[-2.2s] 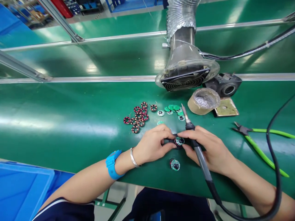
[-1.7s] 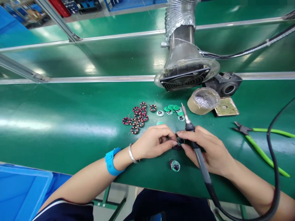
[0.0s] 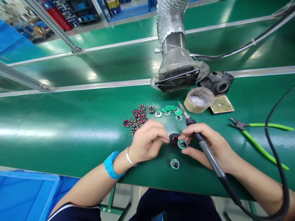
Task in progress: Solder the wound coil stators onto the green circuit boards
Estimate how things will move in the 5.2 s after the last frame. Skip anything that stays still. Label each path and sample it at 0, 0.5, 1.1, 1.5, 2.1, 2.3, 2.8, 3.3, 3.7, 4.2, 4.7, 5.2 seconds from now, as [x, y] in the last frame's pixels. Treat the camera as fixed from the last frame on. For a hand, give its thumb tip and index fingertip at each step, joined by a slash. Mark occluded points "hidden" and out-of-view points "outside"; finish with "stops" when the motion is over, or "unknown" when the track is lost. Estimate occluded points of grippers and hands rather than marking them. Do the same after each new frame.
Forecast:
soldering iron: [201, 142] [193, 142] [195, 153] [203, 152] [218, 171] [216, 171] [215, 170] [221, 172] [217, 173] [215, 173] [221, 166] [196, 150]
round green circuit board with coil stator: [182, 144] [177, 140] stops
left hand: [165, 133]/[165, 139] [165, 133]/[167, 132] [172, 140]/[173, 140] stops
right hand: [184, 150]/[184, 133] [181, 145]/[176, 131] [184, 147]/[175, 141] [191, 146]/[181, 134] [201, 160]/[192, 154] [200, 160]/[191, 153] [201, 160]/[192, 154] [205, 161]/[195, 154] [199, 162]/[191, 155] [200, 163]/[190, 156] [204, 155]/[195, 147] [182, 141]/[175, 136]

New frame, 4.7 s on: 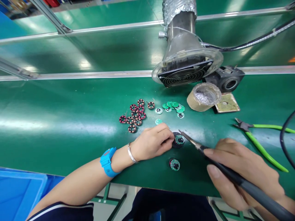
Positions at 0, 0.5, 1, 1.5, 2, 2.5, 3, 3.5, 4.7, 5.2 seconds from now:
soldering iron: [234, 177] [201, 153] [201, 152] [199, 156] [237, 169] [227, 169] [235, 164] [209, 153] [200, 158] [231, 164]
left hand: [171, 139]/[172, 141] [171, 140]/[172, 140] [175, 143]/[174, 144] [170, 141]/[171, 142] [171, 141]/[171, 143] [171, 141]/[171, 143] [170, 141]/[171, 143] [183, 149]/[179, 136] [171, 144]/[171, 145] [170, 144]/[171, 145]
right hand: [212, 161]/[203, 154] [185, 142]/[179, 137] [185, 141]/[179, 135] [185, 145]/[176, 140] [213, 157]/[203, 144] [209, 160]/[199, 154] [214, 154]/[208, 139] [190, 141]/[187, 136] [187, 145]/[178, 141] [210, 154]/[201, 137]

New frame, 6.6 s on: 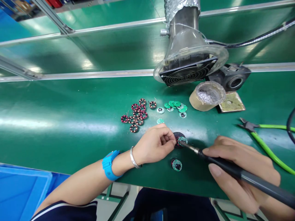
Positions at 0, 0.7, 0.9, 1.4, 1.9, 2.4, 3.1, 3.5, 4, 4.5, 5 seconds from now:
soldering iron: [235, 172] [235, 172] [235, 172] [243, 172] [237, 138] [206, 154] [209, 152] [203, 151] [204, 151] [204, 154] [203, 155]
round green circuit board with coil stator: [182, 142] [182, 142] [182, 142] [182, 142] [182, 142] [184, 141] [186, 142] [181, 142] [182, 142] [170, 162] [170, 162]
left hand: [171, 144]/[174, 145] [171, 143]/[174, 144] [171, 143]/[174, 145] [171, 143]/[174, 144] [171, 143]/[174, 145] [174, 144]/[175, 145] [177, 142]/[179, 143] [173, 146]/[180, 139] [180, 147]/[179, 146] [165, 161]/[169, 154] [157, 131]/[154, 127]
right hand: [213, 161]/[205, 156] [214, 161]/[204, 155] [213, 162]/[203, 156] [219, 161]/[210, 153] [216, 125]/[217, 110] [187, 146]/[185, 138] [187, 147]/[188, 140] [183, 146]/[181, 137] [188, 147]/[184, 136] [191, 147]/[184, 139] [189, 146]/[183, 139]

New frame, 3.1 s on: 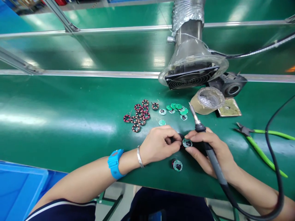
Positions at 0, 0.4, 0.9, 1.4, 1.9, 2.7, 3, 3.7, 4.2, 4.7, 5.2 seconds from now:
soldering iron: [210, 152] [203, 152] [205, 152] [204, 155] [203, 155] [204, 153] [204, 154] [204, 154] [197, 153] [196, 150] [197, 149]
round green circuit board with coil stator: [187, 143] [182, 143] [183, 143] [171, 162] stops
red wound coil stator: hidden hidden hidden hidden [159, 127] [175, 139] [182, 143] stops
left hand: [178, 143]/[180, 144] [175, 146]/[182, 140] [181, 148]/[180, 147] [167, 161]/[171, 153] [159, 131]/[156, 128] [179, 144]/[175, 134] [187, 150]/[181, 138] [185, 148]/[180, 147] [175, 144]/[179, 142] [174, 140]/[167, 141] [169, 137]/[159, 140]
right hand: [188, 148]/[190, 141] [184, 147]/[183, 137] [189, 148]/[186, 137] [191, 148]/[186, 139] [190, 147]/[185, 139] [195, 145]/[187, 138] [195, 145]/[187, 138] [194, 147]/[188, 140] [183, 147]/[182, 138] [182, 147]/[183, 135] [183, 148]/[182, 135]

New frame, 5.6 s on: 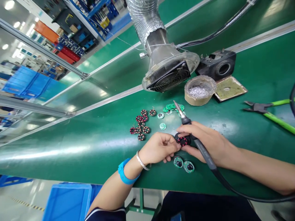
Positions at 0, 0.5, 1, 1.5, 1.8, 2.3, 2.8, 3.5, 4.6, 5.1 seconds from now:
soldering iron: [199, 144] [199, 142] [207, 150] [205, 145] [201, 145] [202, 146] [204, 155] [226, 165] [222, 168] [227, 167]
round green circuit board: [163, 126] [163, 127] [181, 140] [182, 141] stops
left hand: [185, 148]/[174, 152] [164, 128]/[164, 124] [174, 142]/[181, 142] [182, 147]/[180, 137] [186, 146]/[183, 136] [177, 141]/[178, 141] [178, 142]/[179, 142] [175, 142]/[177, 143] stops
right hand: [186, 144]/[178, 133] [188, 145]/[179, 133] [189, 144]/[183, 137] [191, 145]/[181, 135] [187, 143]/[178, 135] [188, 143]/[179, 136] [190, 146]/[179, 145] [208, 154]/[191, 143] [206, 158]/[193, 153] [210, 157]/[194, 151]

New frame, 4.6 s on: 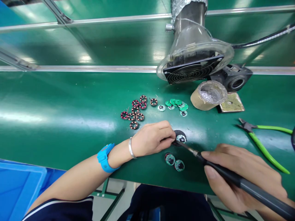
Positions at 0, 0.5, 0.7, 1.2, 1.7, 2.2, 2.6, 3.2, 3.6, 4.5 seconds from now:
soldering iron: [233, 178] [243, 180] [238, 180] [234, 179] [244, 181] [204, 154] [203, 152] [204, 158] [221, 162] [234, 164]
right hand: [210, 164]/[203, 158] [217, 163]/[210, 156] [214, 164]/[206, 158] [210, 163]/[203, 159] [220, 166]/[213, 157] [186, 141]/[180, 135] [185, 141]/[180, 134] [188, 143]/[181, 139] [196, 146]/[191, 135] [211, 155]/[203, 149]

